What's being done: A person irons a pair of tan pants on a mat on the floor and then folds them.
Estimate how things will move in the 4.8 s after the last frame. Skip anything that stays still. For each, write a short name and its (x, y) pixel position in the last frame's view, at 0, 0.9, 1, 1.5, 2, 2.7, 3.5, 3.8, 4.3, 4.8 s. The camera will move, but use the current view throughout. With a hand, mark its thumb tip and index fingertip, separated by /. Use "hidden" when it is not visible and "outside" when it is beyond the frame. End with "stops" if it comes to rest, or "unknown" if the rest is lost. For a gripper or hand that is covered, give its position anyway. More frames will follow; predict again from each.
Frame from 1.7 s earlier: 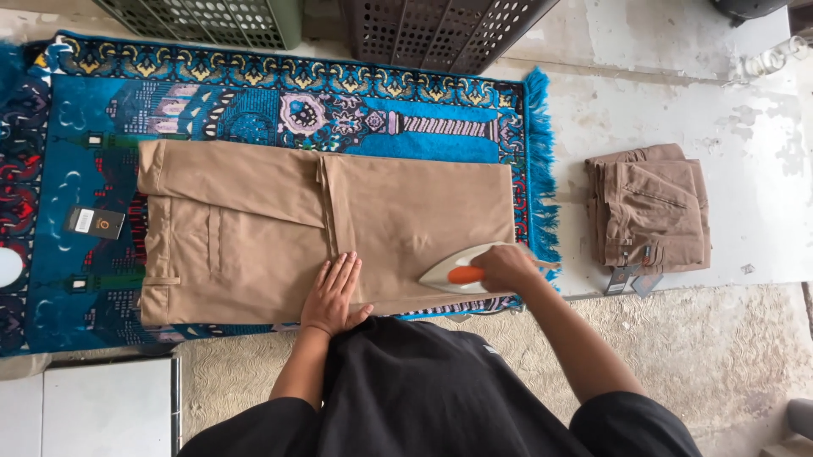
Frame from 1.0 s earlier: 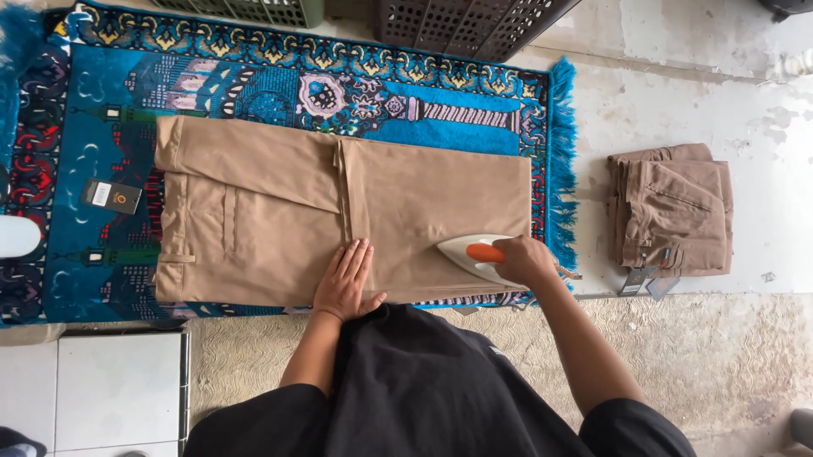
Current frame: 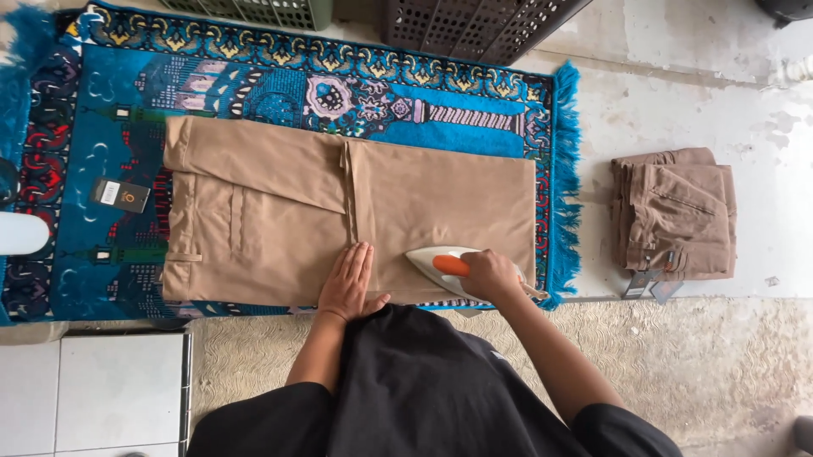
white iron with orange handle: (456, 268) (497, 283) (503, 271) (457, 263) (462, 274) (431, 277) (431, 279) (435, 283) (484, 265) (517, 272)
left hand: (390, 298)/(370, 248) (382, 287)/(370, 248) (382, 285)/(370, 247) (381, 285)/(371, 248) (382, 286)/(372, 248) (388, 297)/(368, 246) (390, 304)/(368, 247) (389, 301)/(370, 247) (381, 286)/(380, 249) (377, 283)/(376, 248)
right hand: (465, 279)/(461, 268) (514, 296)/(506, 285) (516, 285)/(508, 271) (467, 273)/(464, 262) (474, 286)/(473, 277) (444, 288)/(442, 281) (444, 289)/(440, 281) (449, 293)/(443, 284) (493, 276)/(487, 260) (523, 282)/(522, 261)

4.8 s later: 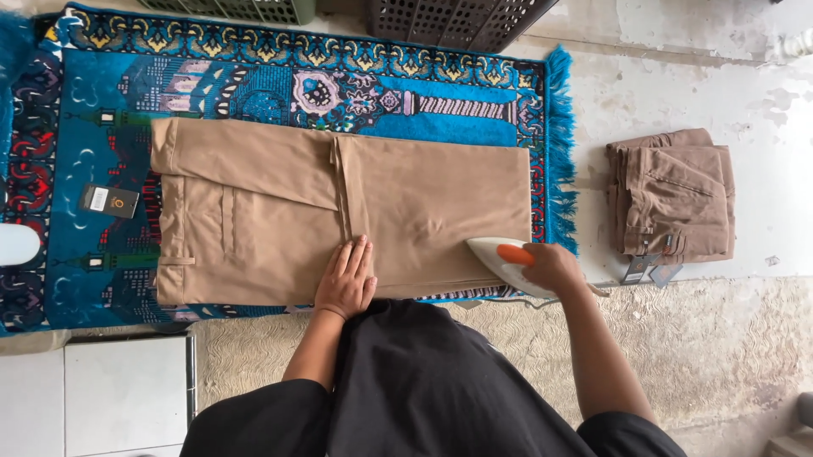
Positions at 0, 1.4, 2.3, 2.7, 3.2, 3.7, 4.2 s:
white iron with orange handle: (514, 263) (475, 212) (437, 175) (439, 198) (419, 155) (413, 151) (459, 206)
right hand: (521, 272)/(519, 251) (488, 221)/(481, 203) (451, 177)/(440, 164) (453, 204)/(445, 197) (432, 154)/(424, 140) (424, 151)/(417, 136) (470, 213)/(465, 206)

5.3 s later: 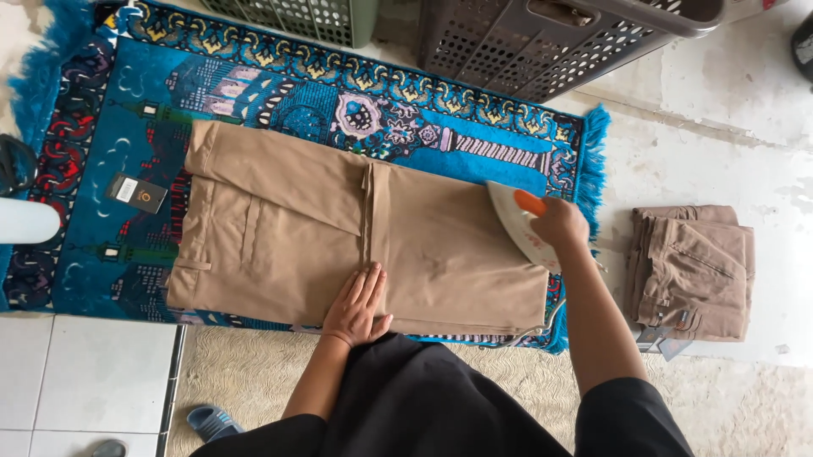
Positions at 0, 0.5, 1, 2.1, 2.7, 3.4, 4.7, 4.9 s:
white iron with orange handle: (525, 220) (506, 254) (526, 224) (497, 247) (564, 261) (526, 308) (492, 220) (496, 226)
left hand: (391, 318)/(384, 273) (391, 320)/(384, 274) (389, 316)/(384, 273) (404, 260)/(393, 224) (447, 285)/(458, 256) (446, 284)/(445, 245) (398, 287)/(385, 243) (396, 286)/(384, 240)
right hand: (528, 223)/(538, 199) (514, 263)/(510, 243) (525, 224)/(535, 209) (506, 225)/(508, 238) (581, 237)/(581, 249) (531, 301)/(540, 297) (495, 200)/(507, 211) (498, 206)/(507, 218)

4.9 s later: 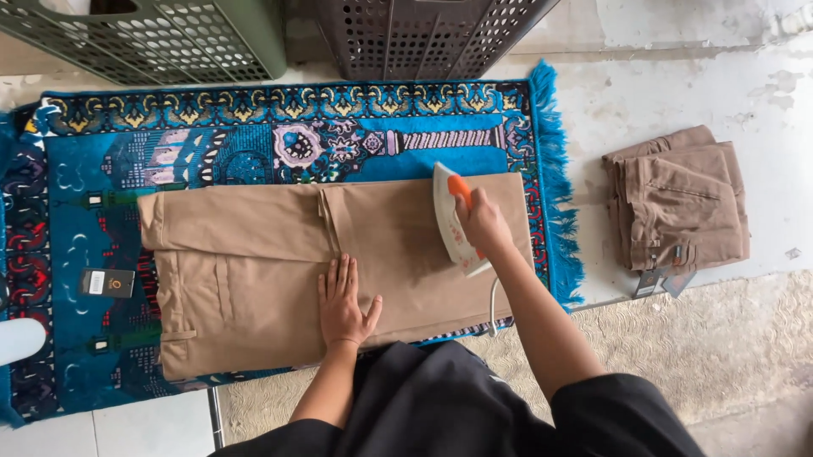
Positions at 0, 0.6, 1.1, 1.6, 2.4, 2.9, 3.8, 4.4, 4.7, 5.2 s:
white iron with orange handle: (460, 216) (451, 209) (440, 258) (432, 276) (424, 265) (394, 219) (381, 244) (376, 243) (376, 234) (373, 222)
right hand: (455, 196)/(469, 204) (448, 189)/(463, 200) (440, 252)/(456, 254) (433, 275)/(449, 275) (420, 259)/(436, 256) (386, 205)/(403, 203) (373, 239)/(391, 238) (366, 237)/(387, 236) (366, 224)/(385, 223) (363, 208)/(383, 207)

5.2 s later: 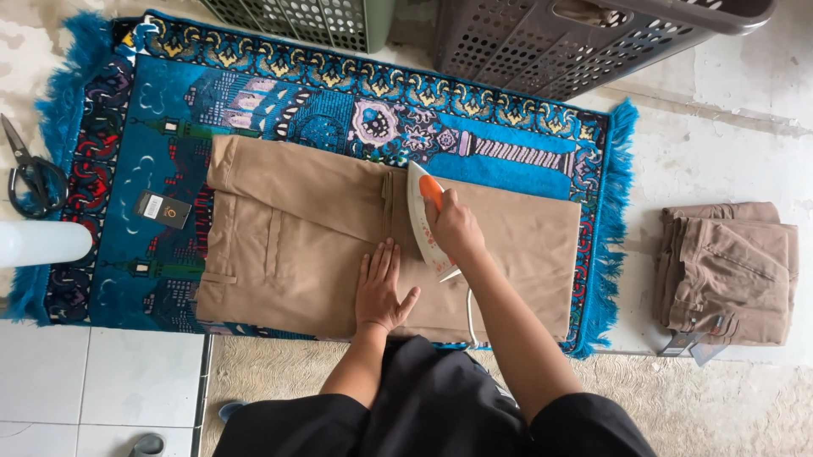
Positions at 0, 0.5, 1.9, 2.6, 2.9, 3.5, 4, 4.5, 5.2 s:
white iron with orange handle: (432, 217) (480, 247) (484, 239) (516, 228) (572, 246) (438, 229) (424, 234) (425, 235) (423, 222)
right hand: (427, 201)/(444, 205) (479, 235)/(493, 241) (485, 217)/(491, 233) (520, 207)/(533, 220) (592, 223)/(589, 239) (434, 209)/(446, 221) (420, 219)/(430, 229) (424, 220)/(432, 228) (419, 204)/(428, 215)

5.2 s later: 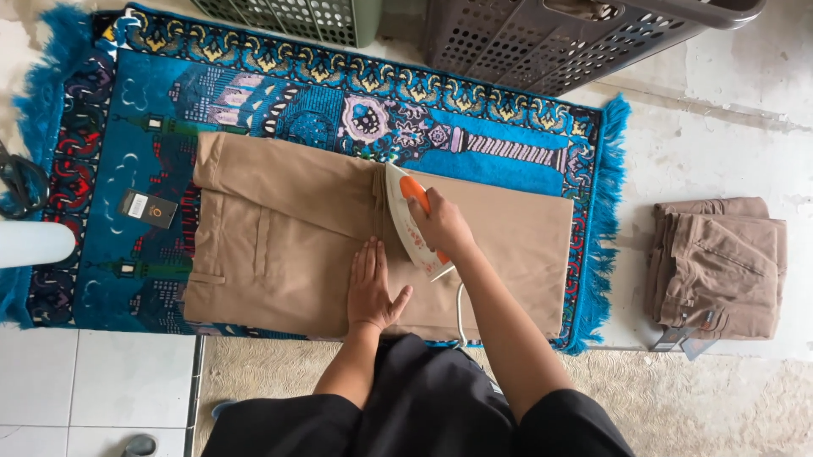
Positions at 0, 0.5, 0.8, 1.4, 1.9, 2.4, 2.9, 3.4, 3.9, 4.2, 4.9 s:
white iron with orange handle: (414, 218) (414, 219) (417, 226) (412, 215) (410, 212) (418, 221) (533, 245) (533, 266) (467, 267) (481, 271) (520, 297)
left hand: (411, 289)/(382, 245) (411, 288)/(381, 245) (412, 289)/(381, 244) (412, 289)/(381, 245) (412, 288)/(381, 244) (410, 285)/(384, 245) (405, 285)/(385, 244) (405, 287)/(385, 245) (418, 302)/(412, 264) (407, 304)/(402, 269) (401, 303)/(401, 269)
right hand: (411, 200)/(420, 211) (412, 198)/(420, 209) (414, 211)/(423, 222) (406, 196)/(417, 206) (403, 194)/(421, 197) (412, 208)/(432, 212) (543, 221)/(552, 240) (542, 250)/(541, 261) (469, 250)/(486, 257) (480, 248)/(489, 265) (517, 286)/(529, 293)

